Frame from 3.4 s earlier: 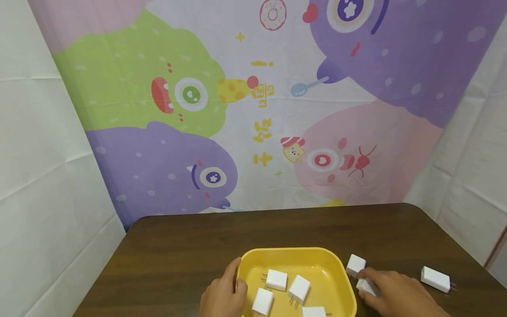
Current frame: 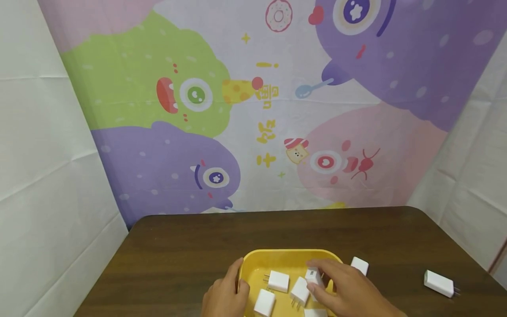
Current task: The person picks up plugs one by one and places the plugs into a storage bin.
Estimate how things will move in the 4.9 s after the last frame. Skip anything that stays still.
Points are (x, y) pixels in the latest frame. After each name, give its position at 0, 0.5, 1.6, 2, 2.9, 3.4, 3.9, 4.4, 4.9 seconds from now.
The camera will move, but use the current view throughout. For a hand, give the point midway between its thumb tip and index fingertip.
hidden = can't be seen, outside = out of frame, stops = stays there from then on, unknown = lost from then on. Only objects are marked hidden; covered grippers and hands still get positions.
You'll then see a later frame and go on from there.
white charger plug: (314, 280) (308, 288) (307, 293) (304, 295) (281, 315) stops
right hand: (301, 271) (296, 276) (292, 283) (292, 286) (295, 286) (302, 279) (310, 274) (322, 269) (331, 266)

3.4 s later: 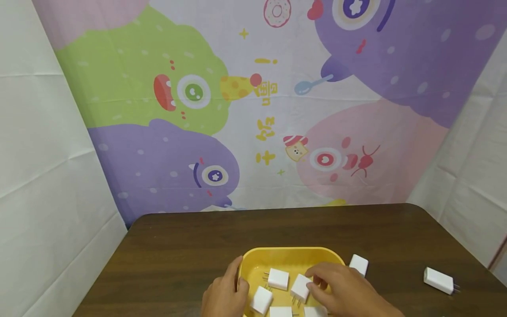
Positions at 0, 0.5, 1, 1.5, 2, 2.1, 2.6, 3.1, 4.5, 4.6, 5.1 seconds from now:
right hand: (302, 277) (310, 272) (322, 267) (331, 264) (339, 267) (340, 268) (345, 269) (351, 268) (351, 261) (349, 260) (345, 258)

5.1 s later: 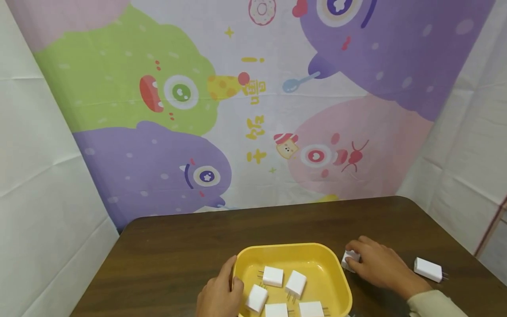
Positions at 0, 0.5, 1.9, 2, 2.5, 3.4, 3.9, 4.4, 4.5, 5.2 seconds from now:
white charger plug: (350, 260) (348, 258) (350, 258) (351, 258) (352, 256) (356, 252) (351, 252) (342, 251) (341, 251) (316, 261)
right hand: (339, 253) (335, 253) (339, 253) (339, 253) (340, 252) (343, 245) (338, 245) (329, 245) (328, 245) (304, 255)

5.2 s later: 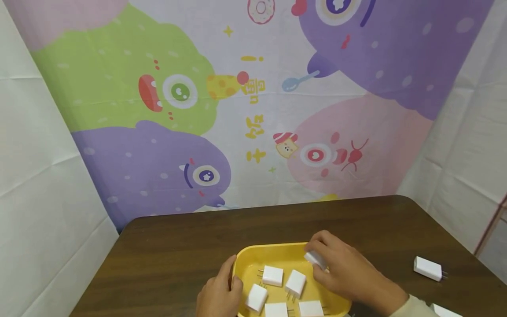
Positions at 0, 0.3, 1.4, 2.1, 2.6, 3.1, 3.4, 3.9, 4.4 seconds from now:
white charger plug: (316, 261) (309, 265) (295, 287) (295, 293) (298, 296) stops
right hand: (304, 255) (297, 259) (284, 280) (286, 286) (294, 283) (314, 278) (328, 274) (347, 275) (368, 278)

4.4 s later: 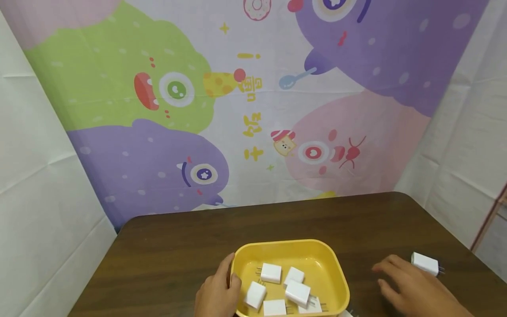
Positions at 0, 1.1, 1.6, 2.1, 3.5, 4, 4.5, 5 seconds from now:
white charger plug: (425, 263) hidden (415, 265) (417, 263) (417, 266) (413, 267) (404, 265) (400, 264)
right hand: (366, 274) (389, 263) (391, 258) (396, 254) (399, 258) (395, 259) (388, 257) (384, 259)

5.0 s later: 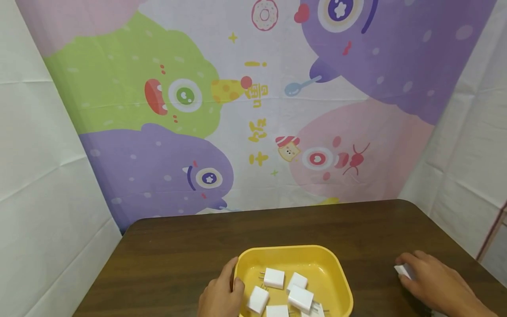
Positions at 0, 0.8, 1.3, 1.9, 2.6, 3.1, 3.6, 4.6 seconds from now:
white charger plug: (404, 271) (395, 269) (385, 265) (379, 258) (365, 257) (352, 257) (337, 263) (311, 275)
right hand: (388, 266) (379, 263) (370, 258) (366, 251) (357, 254) (346, 255) (332, 262) (304, 277)

